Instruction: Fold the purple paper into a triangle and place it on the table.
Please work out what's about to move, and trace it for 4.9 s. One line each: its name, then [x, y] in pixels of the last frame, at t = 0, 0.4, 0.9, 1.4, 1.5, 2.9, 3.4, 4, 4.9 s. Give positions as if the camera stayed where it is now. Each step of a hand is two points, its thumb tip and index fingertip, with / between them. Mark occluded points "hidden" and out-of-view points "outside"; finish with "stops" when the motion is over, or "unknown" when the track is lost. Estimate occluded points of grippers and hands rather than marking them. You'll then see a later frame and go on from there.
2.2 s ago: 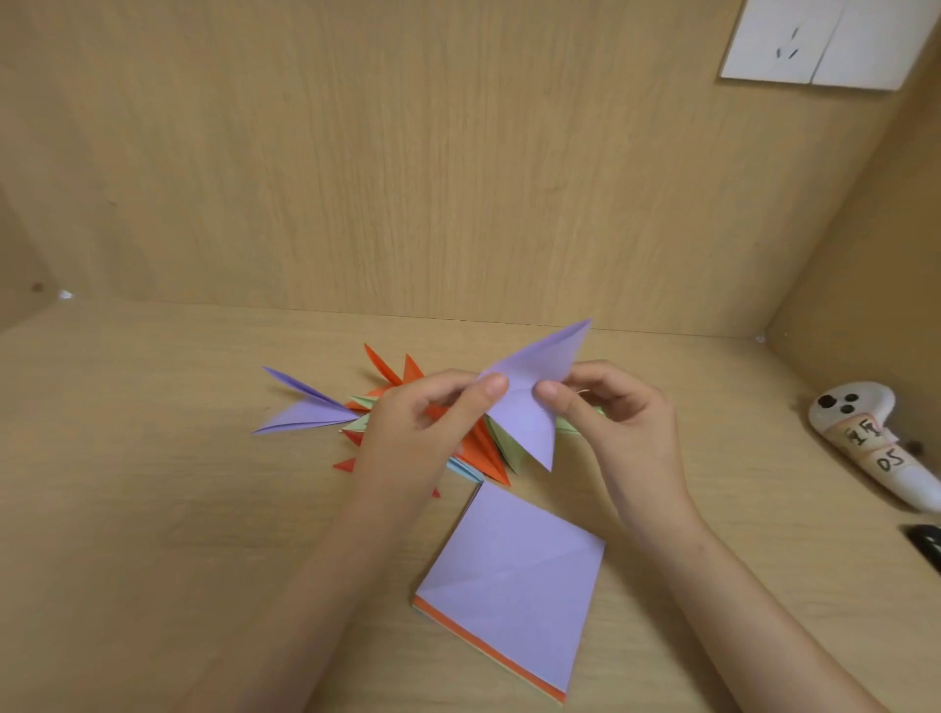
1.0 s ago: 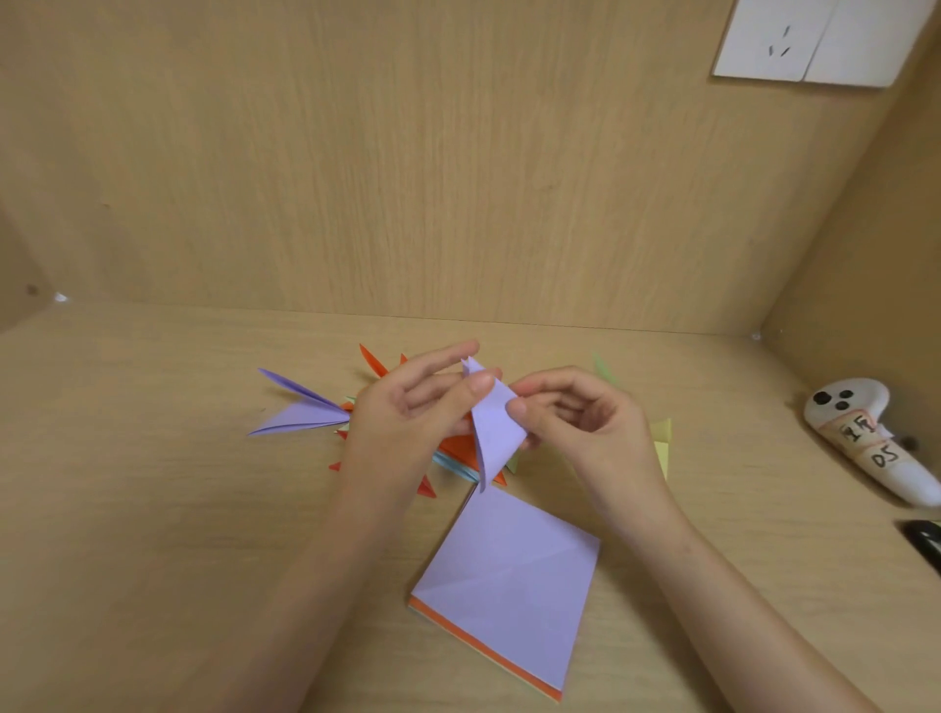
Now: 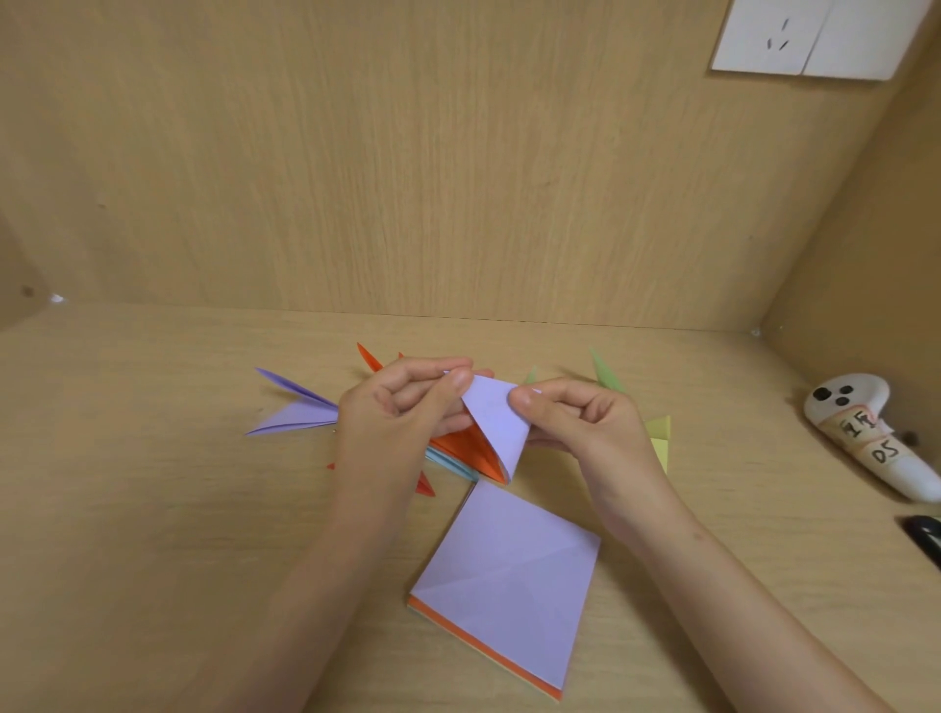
purple paper: [498, 418] [501, 422] [494, 439] [491, 444] [479, 432] [416, 429] [426, 441] [425, 426] [399, 392]
folded orange paper triangle: [472, 453] [472, 453] [472, 453] [472, 453] [472, 453] [472, 453] [472, 453] [461, 475] [446, 440]
left hand: [465, 373]/[472, 363] [481, 386]/[476, 375] [491, 406]/[492, 398] [492, 403]/[499, 411] [484, 395]/[487, 404] [414, 387]/[402, 392] [412, 363]/[403, 356] [469, 381]/[478, 382] [443, 434]/[464, 421]
right hand: [520, 397]/[508, 405] [515, 398]/[509, 411] [504, 406]/[490, 420] [494, 417]/[490, 435] [491, 419]/[485, 444] [473, 451]/[525, 484] [467, 533]/[492, 480] [485, 471]/[509, 452] [496, 527]/[516, 494]

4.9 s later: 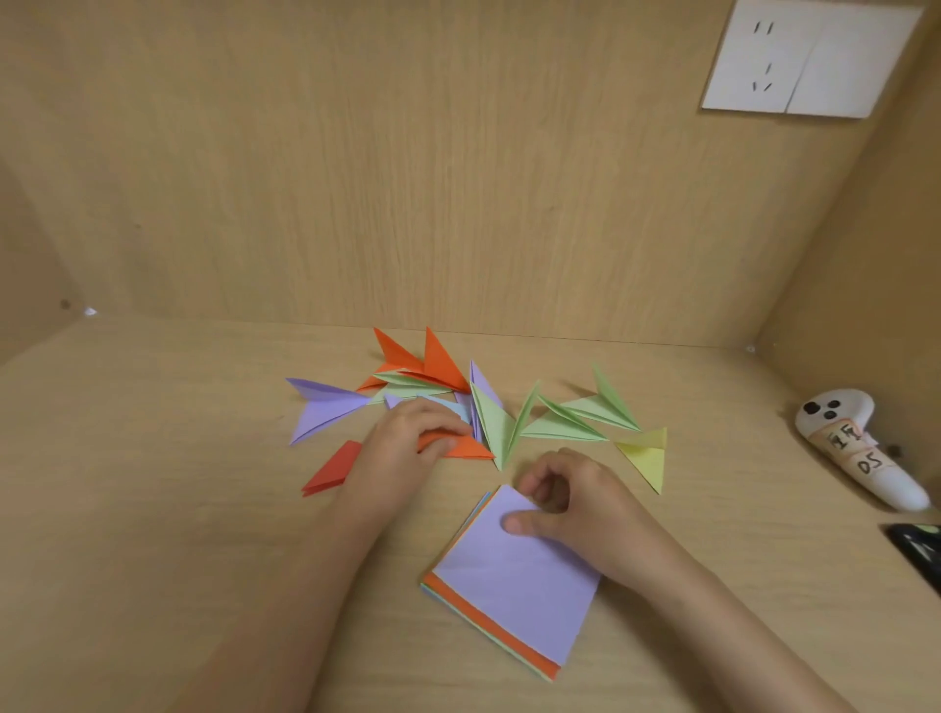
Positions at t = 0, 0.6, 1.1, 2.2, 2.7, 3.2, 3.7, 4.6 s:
purple paper: [518, 572] [520, 473] [492, 439] [522, 429] [522, 434] [518, 400] [537, 393] [539, 391]
left hand: [452, 442]/[472, 430] [524, 427]/[523, 404] [475, 412]/[484, 412] [520, 442]/[524, 429] [525, 460]/[514, 456] [522, 428]/[519, 415] [508, 430]/[522, 429] [510, 424]/[524, 438]
right hand: [502, 529]/[521, 498] [540, 414]/[559, 412] [554, 480]/[493, 442] [546, 412]/[550, 403] [545, 412]/[550, 412] [530, 428]/[526, 441] [545, 415]/[539, 430] [611, 376]/[573, 387]

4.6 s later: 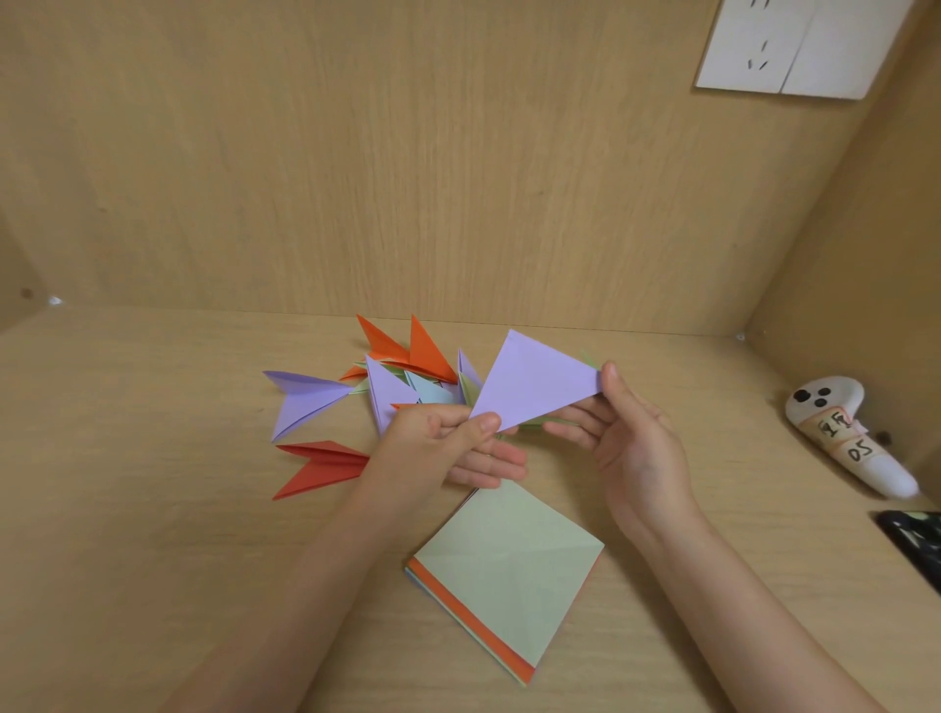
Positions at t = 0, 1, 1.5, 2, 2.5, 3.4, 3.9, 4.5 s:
purple paper: [529, 381] [486, 406] [514, 387] [499, 425] [501, 435] [509, 463] [510, 460] [490, 425]
left hand: [498, 416]/[514, 430] [460, 393]/[463, 376] [483, 414]/[504, 399] [477, 378]/[488, 368] [484, 400]/[482, 379] [499, 418]/[501, 416] [499, 419]/[504, 425] [471, 395]/[472, 404]
right hand: [604, 365]/[564, 377] [538, 426]/[516, 366] [534, 409]/[526, 404] [516, 423]/[521, 403] [520, 419]/[502, 424] [511, 429]/[502, 432] [515, 422]/[506, 437] [500, 451]/[502, 465]

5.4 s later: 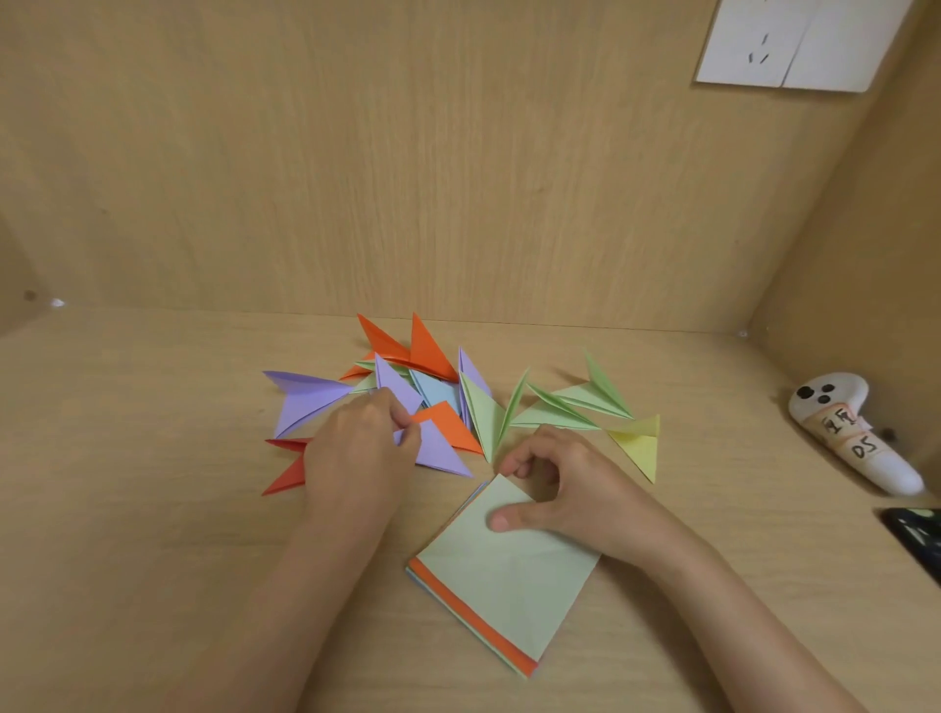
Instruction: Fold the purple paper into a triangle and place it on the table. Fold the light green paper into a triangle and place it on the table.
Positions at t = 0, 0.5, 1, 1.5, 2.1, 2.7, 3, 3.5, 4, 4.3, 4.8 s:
purple paper: [435, 450] hidden hidden hidden [446, 490] stops
light green paper: [510, 565] [508, 513] [511, 551] [517, 467] [493, 396] [512, 396] [513, 395] [511, 387] [512, 383] [516, 380] [543, 363]
red paper: hidden [469, 596] [533, 645] [509, 570] stops
left hand: [405, 413]/[403, 418] [500, 406]/[506, 414] [502, 436]/[508, 444] [511, 432]/[510, 424] [466, 385]/[485, 384] [515, 427]/[505, 391] [508, 426]/[504, 390] [507, 418]/[502, 402] [509, 412]/[508, 402] [511, 415]/[511, 402] [490, 402]/[514, 393]
right hand: [486, 528]/[498, 477] [519, 431]/[531, 435] [506, 460]/[494, 461] [557, 387]/[538, 373] [514, 432]/[510, 412] [535, 406]/[541, 392] [536, 406]/[549, 368] [536, 410]/[529, 403] [523, 418]/[521, 408] [525, 418]/[523, 415] [581, 372]/[552, 397]

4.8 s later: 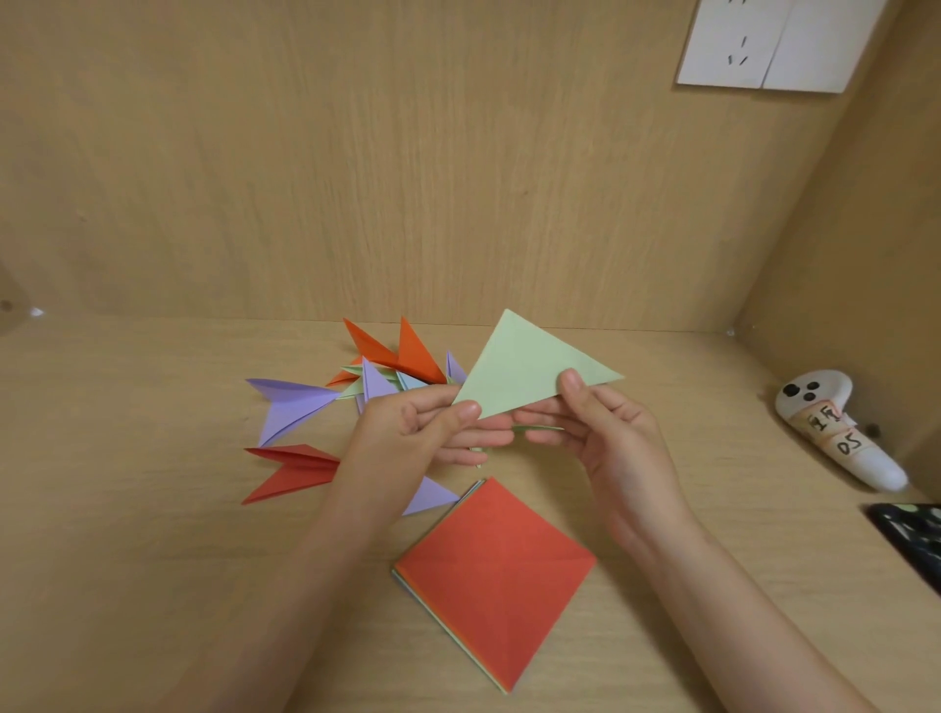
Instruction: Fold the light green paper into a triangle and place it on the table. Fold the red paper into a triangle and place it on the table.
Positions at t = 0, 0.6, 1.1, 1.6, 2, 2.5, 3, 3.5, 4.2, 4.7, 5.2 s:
light green paper: [526, 366] [532, 381] [484, 411] [506, 385] [504, 393] [498, 385] [547, 442] [545, 460] [546, 468] [548, 475] [548, 475]
red paper: [494, 576] [494, 576] [494, 576] [494, 576] [494, 576] [494, 576] [498, 581] [498, 590] [491, 472] [471, 448] [502, 405]
left hand: [475, 406]/[499, 397] [490, 403]/[500, 387] [455, 393]/[457, 380] [472, 399]/[490, 391] [503, 433]/[496, 408] [502, 426]/[498, 404] [517, 490]/[517, 458] [508, 512]/[519, 466] [491, 441]/[490, 406] [460, 407]/[462, 389] [523, 428]/[496, 380]
right hand: [566, 375]/[538, 400] [595, 361]/[555, 380] [543, 403]/[530, 348] [529, 408]/[524, 406] [522, 408]/[535, 362] [527, 405]/[516, 426] [569, 422]/[563, 433] [544, 413]/[537, 420] [518, 413]/[512, 386] [491, 483]/[471, 436] [512, 425]/[517, 421]

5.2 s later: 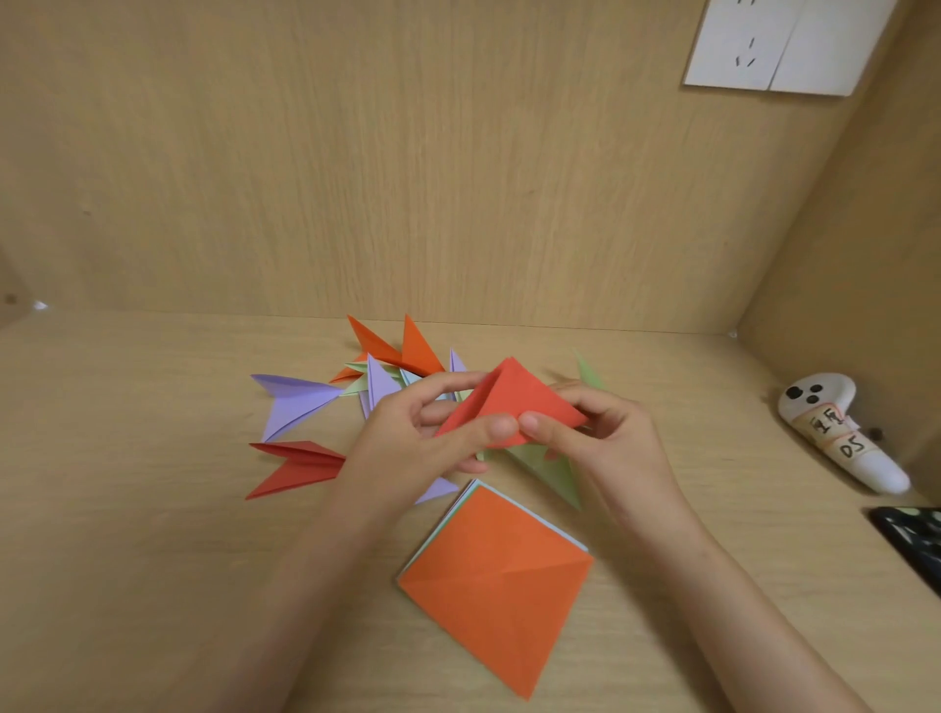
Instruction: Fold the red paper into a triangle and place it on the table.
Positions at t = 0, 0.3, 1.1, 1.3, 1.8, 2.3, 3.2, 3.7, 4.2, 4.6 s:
red paper: [509, 403] [504, 403] [502, 415] [497, 416] [490, 385] [495, 382] [499, 385] [598, 338] [503, 432] [497, 401]
left hand: [529, 427]/[502, 378] [503, 429]/[494, 377] [509, 450]/[500, 402] [508, 453]/[501, 416] [497, 423]/[490, 402] [501, 420]/[493, 403] [506, 423]/[496, 403] [469, 402]/[466, 396] [482, 411]/[484, 390] [474, 404]/[474, 383]
right hand: [517, 423]/[521, 420] [532, 418]/[524, 409] [533, 411]/[541, 409] [530, 412]/[540, 409] [506, 431]/[508, 417] [513, 424]/[523, 437] [525, 412]/[528, 430] [613, 356]/[618, 369] [521, 414]/[528, 373] [514, 436]/[503, 415]

